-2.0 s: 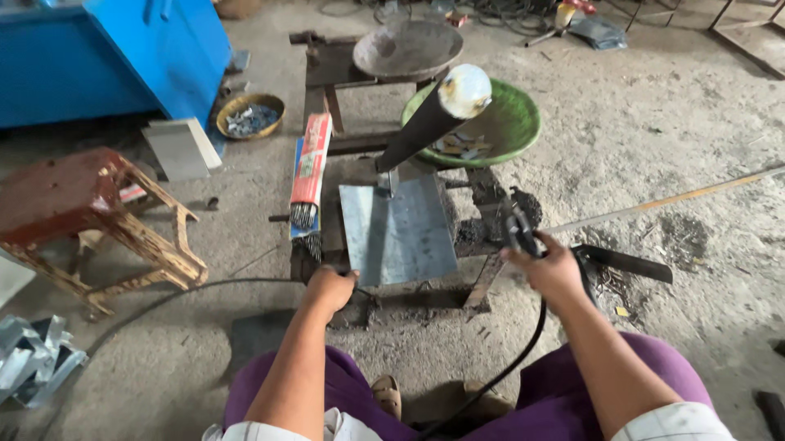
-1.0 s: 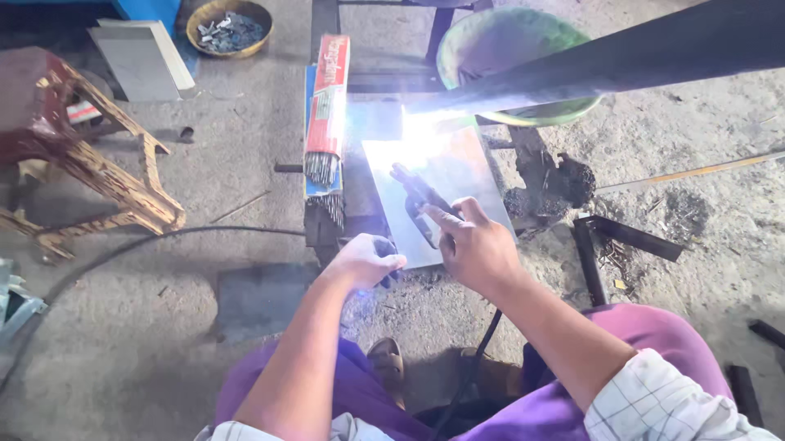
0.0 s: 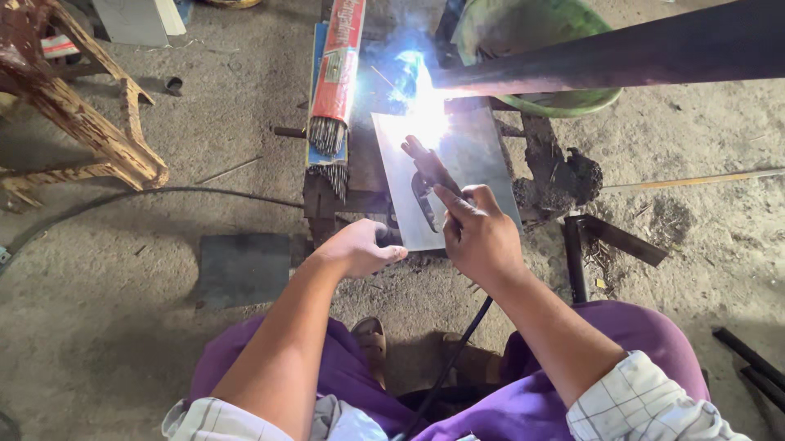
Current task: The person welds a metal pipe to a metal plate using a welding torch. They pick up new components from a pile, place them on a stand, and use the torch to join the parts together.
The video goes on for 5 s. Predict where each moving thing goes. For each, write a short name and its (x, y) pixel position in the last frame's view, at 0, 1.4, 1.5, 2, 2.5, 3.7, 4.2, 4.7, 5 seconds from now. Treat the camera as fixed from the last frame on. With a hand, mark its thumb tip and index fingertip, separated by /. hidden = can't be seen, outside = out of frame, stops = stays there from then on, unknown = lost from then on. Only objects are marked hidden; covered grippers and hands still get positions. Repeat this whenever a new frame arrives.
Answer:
dark welding glasses: (388, 238) (386, 240) (386, 240) (385, 240) (385, 240) (377, 241) (377, 242) (376, 240) (372, 238)
left hand: (406, 254)/(392, 255) (403, 261)/(397, 251) (402, 261)/(396, 254) (401, 263)/(393, 254) (400, 264)/(388, 252) (391, 263)/(367, 241) (390, 262)/(365, 240) (389, 263)/(360, 240) (385, 260)/(353, 240)

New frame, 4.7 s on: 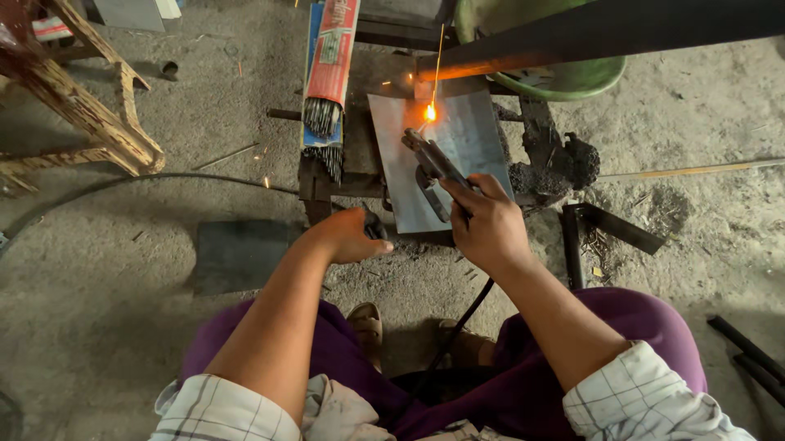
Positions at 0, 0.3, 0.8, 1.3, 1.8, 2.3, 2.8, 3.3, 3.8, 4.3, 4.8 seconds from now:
black welding torch (electrode holder) with cable: (443, 168) (447, 168) (459, 162) (539, 137) (503, 141) (503, 137) (497, 138) (499, 136) (507, 134) stops
dark welding glasses: (374, 227) (370, 224) (366, 225) (356, 232) (350, 242) (348, 240) (348, 239) (344, 237) (338, 235) (342, 234) (335, 230)
left hand: (387, 250)/(358, 227) (383, 247)/(352, 227) (376, 245)/(346, 220) (373, 252)/(348, 228) (366, 260)/(350, 241) (363, 259)/(337, 234) (361, 259)/(342, 243) (357, 258)/(340, 239) (352, 254)/(329, 233) (356, 252)/(344, 239) (351, 249)/(333, 237)
right hand: (456, 206)/(444, 180) (461, 203)/(445, 177) (475, 199)/(464, 171) (548, 151)/(539, 137) (503, 149)/(498, 136) (504, 155)/(499, 140) (507, 154)/(496, 143) (507, 154)/(497, 141) (513, 152)/(502, 139) (512, 155)/(507, 133) (510, 155)/(507, 134)

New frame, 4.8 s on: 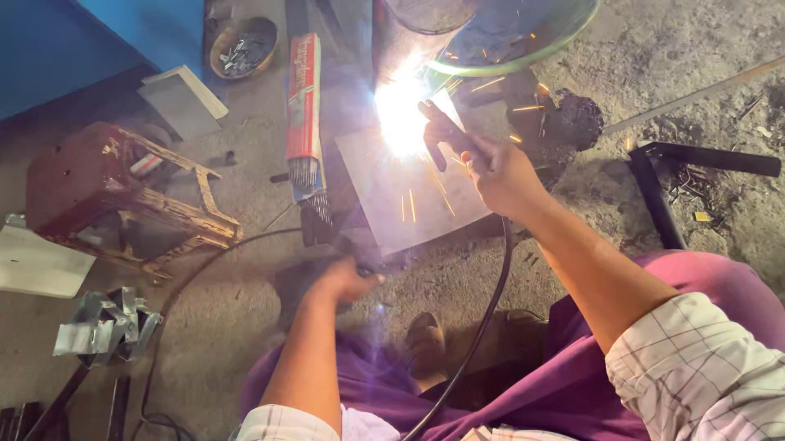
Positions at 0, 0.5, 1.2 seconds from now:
black welding torch (electrode holder) with cable: (456, 137) (454, 140) (586, 87)
dark welding glasses: (364, 268) (340, 253) hidden
left hand: (380, 282)/(367, 273) (357, 264)/(336, 252) (421, 101)/(400, 19)
right hand: (466, 157)/(462, 134) (467, 157)/(463, 136) (602, 89)/(583, 77)

